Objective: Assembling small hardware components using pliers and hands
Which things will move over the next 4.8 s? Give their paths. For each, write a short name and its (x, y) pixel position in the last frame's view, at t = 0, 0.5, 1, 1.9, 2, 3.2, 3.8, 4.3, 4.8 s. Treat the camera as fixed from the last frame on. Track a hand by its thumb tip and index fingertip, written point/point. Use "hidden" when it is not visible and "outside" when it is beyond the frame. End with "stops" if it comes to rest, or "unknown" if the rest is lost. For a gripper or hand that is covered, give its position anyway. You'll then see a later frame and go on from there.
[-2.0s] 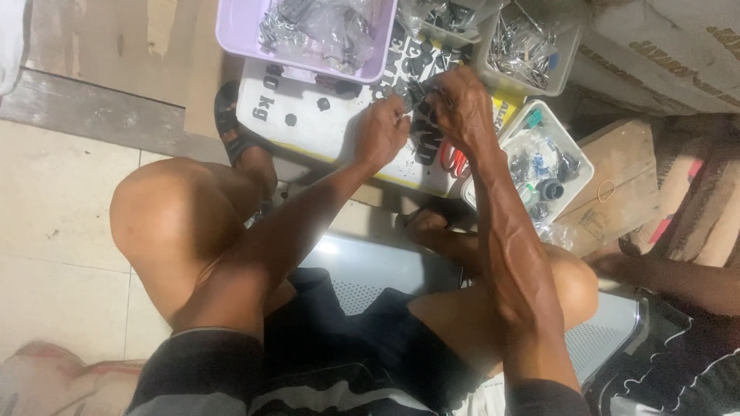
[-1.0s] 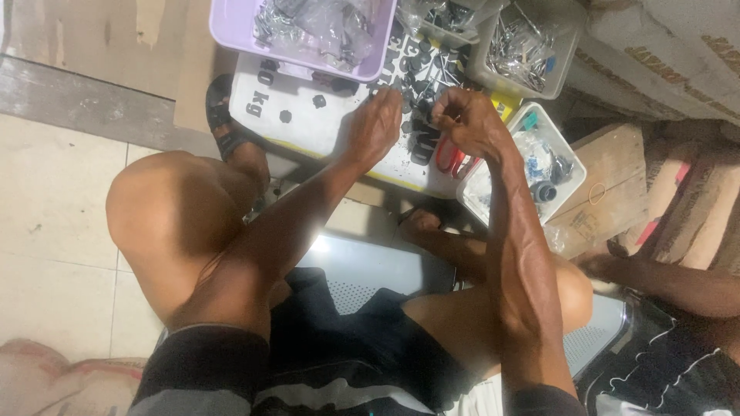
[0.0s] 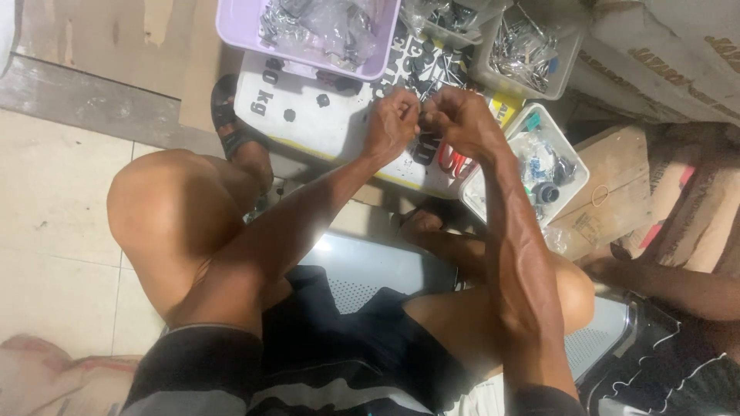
left hand: (416, 105)/(420, 110) (401, 97)/(408, 102) (393, 103)/(397, 105) (406, 114)/(406, 109) (409, 112)/(407, 108) (410, 63)/(425, 74) (422, 67)/(426, 75) (426, 77)/(433, 73) (427, 61)/(435, 63)
right hand: (425, 118)/(422, 114) (444, 85)/(443, 79) (445, 77)/(443, 79) (455, 95)/(445, 83) (456, 85)/(444, 85) (462, 91)/(459, 90) (455, 56)/(454, 39) (456, 55)/(464, 37) (443, 61)/(441, 42)

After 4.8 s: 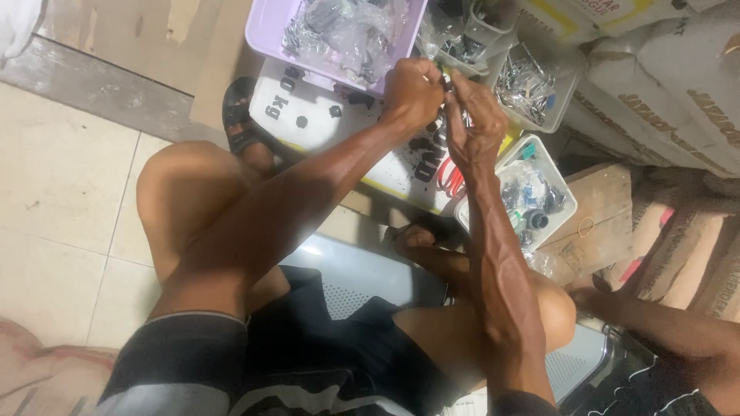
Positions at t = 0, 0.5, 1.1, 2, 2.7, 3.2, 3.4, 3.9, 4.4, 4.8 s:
thin silver metal pin: hidden hidden hidden hidden (441, 141) (452, 134) (449, 134) (433, 123) hidden hidden
left hand: (437, 89)/(445, 93) (454, 90)/(470, 81) (413, 145)/(409, 141) (420, 127)/(420, 137) (418, 120)/(425, 120) (420, 122)/(426, 120) (416, 122)/(426, 121) (424, 122)/(432, 123) (414, 119)/(421, 105) (406, 126)/(414, 106)
right hand: (453, 91)/(453, 75) (453, 107)/(451, 104) (445, 133)/(452, 126) (451, 142)/(450, 136) (444, 147)/(436, 135) (455, 136)/(447, 127) (451, 137)/(442, 128) (438, 127)/(439, 123) (435, 123)/(431, 108) (469, 129)/(464, 123)

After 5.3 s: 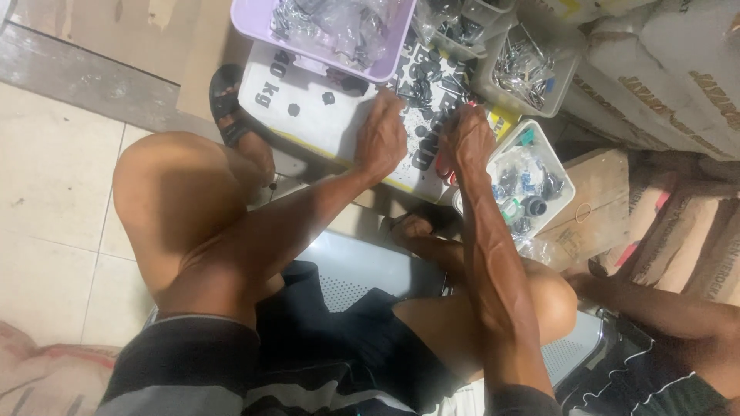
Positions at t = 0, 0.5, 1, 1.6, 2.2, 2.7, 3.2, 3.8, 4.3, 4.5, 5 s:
thin silver metal pin: hidden hidden (433, 127) (430, 123) (433, 114) (443, 113) hidden hidden hidden hidden hidden
left hand: (396, 123)/(406, 104) (420, 130)/(420, 135) (420, 117)/(423, 114) (421, 124)/(425, 125) (422, 106)/(423, 104) (423, 112)/(431, 110) (397, 107)/(399, 94) (397, 104)/(401, 82) (394, 111)/(395, 108) (422, 131)/(431, 120) (430, 122)/(422, 127)
right hand: (454, 127)/(455, 123) (454, 138)/(457, 135) (438, 135)/(437, 135) (431, 128)/(431, 134) (433, 125)/(436, 101) (438, 120)/(439, 107) (447, 109)/(437, 105) (457, 120)/(460, 74) (459, 125)/(458, 113) (452, 121)/(452, 113) (476, 110)/(465, 112)

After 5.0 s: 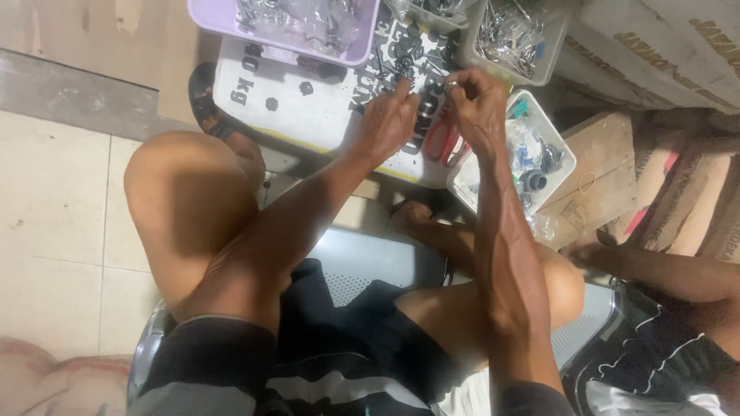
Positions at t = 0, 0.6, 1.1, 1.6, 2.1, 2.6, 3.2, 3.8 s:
thin silver metal pin: (450, 84) (459, 78) (446, 73) (448, 67) hidden hidden hidden hidden
left hand: (414, 103)/(407, 109) (425, 77)/(424, 76) (432, 52)/(430, 50) (440, 59)/(448, 72) (409, 71)/(419, 56) (418, 80)/(415, 79) (419, 89)/(414, 88) (429, 64)/(424, 76)
right hand: (459, 85)/(448, 89) (473, 99)/(473, 95) (456, 77)/(453, 77) (455, 69)/(451, 70) (445, 102)/(434, 106) (476, 95)/(466, 91) (459, 99)/(451, 90) (460, 101)/(446, 91)

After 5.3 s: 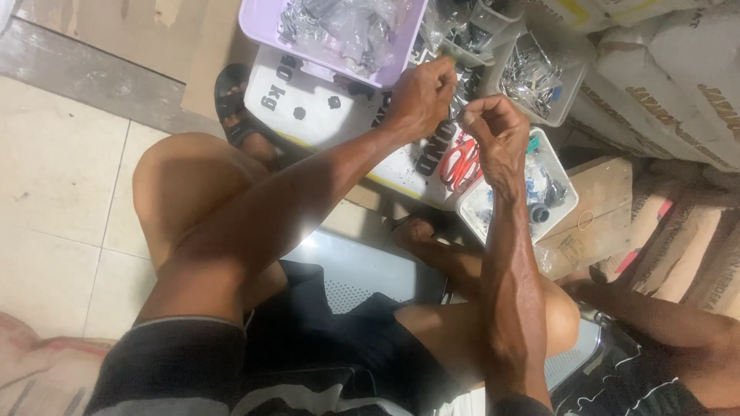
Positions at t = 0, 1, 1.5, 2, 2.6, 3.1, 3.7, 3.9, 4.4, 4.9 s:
thin silver metal pin: hidden hidden hidden hidden (471, 119) (448, 117) (445, 123) (451, 117) (450, 111) hidden
left hand: (449, 80)/(450, 92) (454, 103)/(456, 116) (430, 91)/(442, 96) (455, 76)/(455, 94) (400, 137)/(399, 137) (424, 105)/(435, 117) (435, 115)/(437, 126) (441, 125)/(441, 131) (444, 105)/(449, 112) (422, 142)/(420, 142)
right hand: (467, 112)/(469, 113) (461, 111)/(461, 105) (489, 124)/(480, 106) (465, 138)/(445, 158) (471, 127)/(473, 130) (450, 131)/(454, 139) (447, 135)/(451, 143) (447, 131)/(444, 135) (440, 117)/(448, 111) (472, 117)/(471, 107)

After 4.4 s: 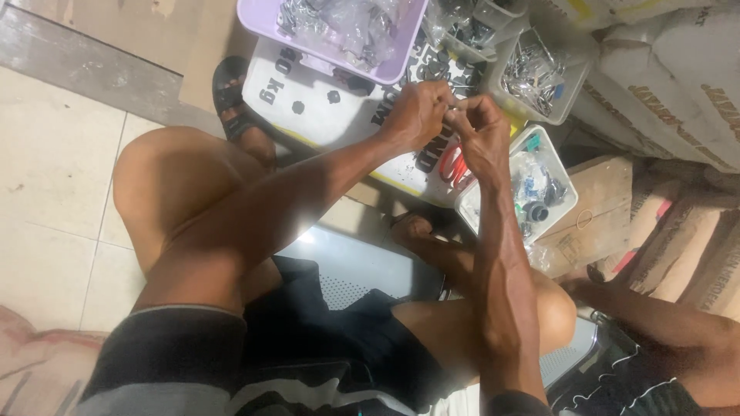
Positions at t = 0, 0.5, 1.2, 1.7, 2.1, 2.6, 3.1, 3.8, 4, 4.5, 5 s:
left hand: (445, 102)/(451, 109) (423, 139)/(421, 138) (420, 162)/(419, 151) (429, 219)/(425, 210) (449, 104)/(452, 95) (453, 88)/(456, 90) (443, 104)/(446, 110) (461, 72)/(468, 82) (470, 93)/(471, 102) (479, 45)/(490, 46) (481, 38)/(491, 42)
right hand: (441, 113)/(450, 107) (474, 114)/(473, 104) (474, 116)/(489, 114) (470, 124)/(473, 117) (472, 105)/(471, 105) (470, 101)/(470, 110) (461, 107)/(462, 117) (467, 106)/(473, 80) (474, 97)/(478, 103) (469, 111)/(468, 100) (462, 119)/(470, 112)

